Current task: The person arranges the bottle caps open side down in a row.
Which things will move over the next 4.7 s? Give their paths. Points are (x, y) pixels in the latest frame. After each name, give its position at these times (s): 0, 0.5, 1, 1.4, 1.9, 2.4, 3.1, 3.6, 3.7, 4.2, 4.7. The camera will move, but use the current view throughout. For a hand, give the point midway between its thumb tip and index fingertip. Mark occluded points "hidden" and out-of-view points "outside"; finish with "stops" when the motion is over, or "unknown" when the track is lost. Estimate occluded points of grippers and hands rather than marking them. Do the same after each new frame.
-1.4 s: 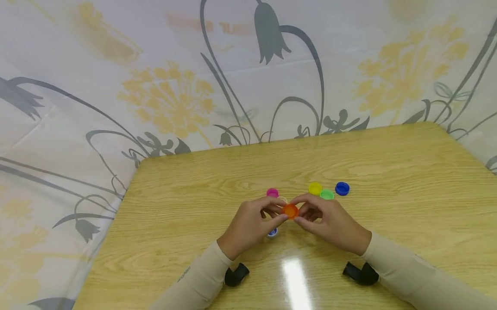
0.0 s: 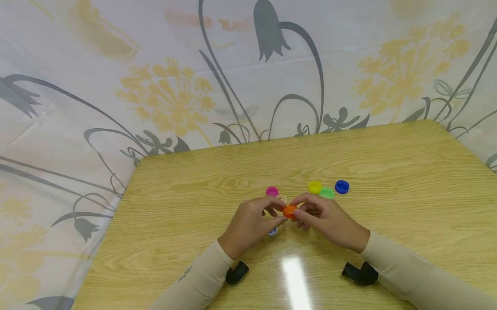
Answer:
orange bottle cap: (290, 212) (290, 213) (290, 210) (290, 211) (289, 215) (285, 217) (286, 224) stops
left hand: (288, 214) (288, 216) (288, 210) (289, 211) (289, 215) (286, 218) (284, 224) (285, 226) stops
right hand: (293, 209) (292, 212) (291, 211) (291, 212) (291, 217) (287, 219) (288, 224) stops

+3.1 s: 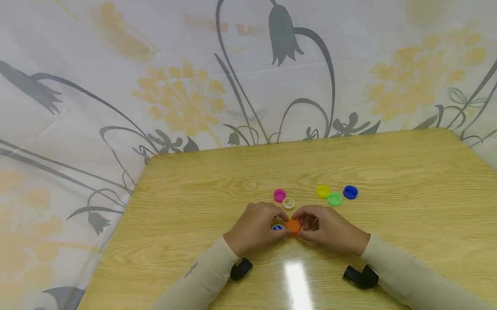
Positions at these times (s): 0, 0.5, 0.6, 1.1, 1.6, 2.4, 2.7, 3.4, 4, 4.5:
left hand: (291, 226) (292, 228) (292, 229) (292, 230) (292, 230) (276, 200) (275, 189) (278, 193) stops
right hand: (296, 227) (296, 228) (296, 228) (295, 229) (296, 229) (295, 207) (290, 195) (286, 190) stops

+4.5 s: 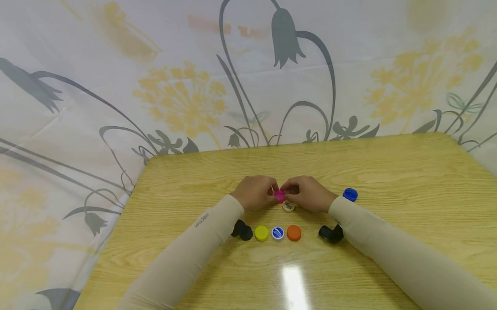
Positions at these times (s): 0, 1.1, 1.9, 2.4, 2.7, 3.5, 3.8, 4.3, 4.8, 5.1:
pink bottle cap: (280, 195) (279, 184) (282, 183) (284, 185) (289, 185) (308, 210) (310, 215) (311, 222) (310, 226) (311, 229)
left hand: (280, 195) (281, 186) (284, 180) (285, 187) (288, 184) (307, 212) (309, 216) (309, 224) (308, 229) (308, 231)
right hand: (284, 193) (283, 185) (285, 183) (286, 185) (289, 186) (308, 212) (310, 217) (311, 225) (310, 230) (310, 231)

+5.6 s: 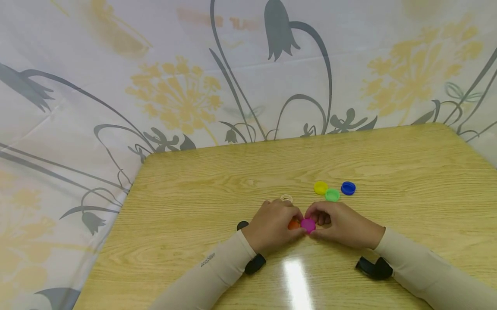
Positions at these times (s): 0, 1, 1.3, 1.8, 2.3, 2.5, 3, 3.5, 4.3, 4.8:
left hand: (306, 227) (306, 228) (306, 228) (306, 227) (297, 209) (294, 205) (292, 204) (289, 200) (289, 202) (292, 205)
right hand: (308, 228) (307, 226) (307, 226) (307, 226) (308, 225) (309, 225) (307, 218) (300, 202) (295, 198) (295, 201)

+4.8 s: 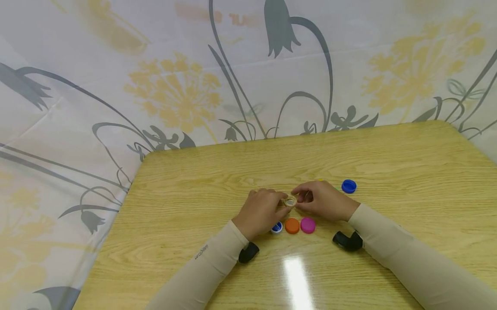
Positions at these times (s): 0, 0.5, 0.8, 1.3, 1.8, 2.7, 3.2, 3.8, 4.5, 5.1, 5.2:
white bottle cap with gray print: (290, 201) (292, 202) (293, 202) (294, 203) (292, 199) (291, 191) (291, 191) (291, 190) (290, 184) stops
left hand: (292, 203) (293, 202) (294, 202) (296, 203) (291, 192) (290, 190) (291, 191) (290, 192) (290, 187) stops
right hand: (295, 200) (295, 202) (296, 202) (295, 203) (293, 199) (294, 193) (293, 193) (291, 190) (292, 185) stops

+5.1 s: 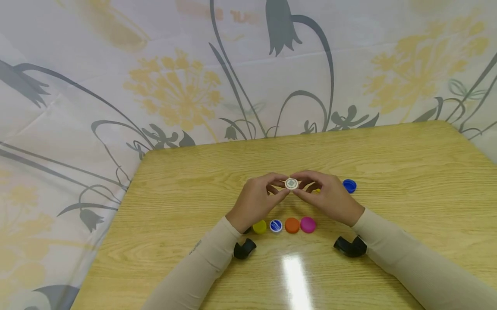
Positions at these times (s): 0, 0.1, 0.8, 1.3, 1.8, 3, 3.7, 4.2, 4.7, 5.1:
white bottle cap with gray print: (291, 183) (293, 185) (307, 198) (315, 203) (322, 206) (324, 218) (323, 222) stops
left hand: (292, 186) (293, 187) (309, 200) (316, 205) (323, 207) (323, 220) (322, 223) stops
right hand: (294, 186) (295, 187) (309, 200) (317, 205) (322, 206) (324, 220) (324, 223) stops

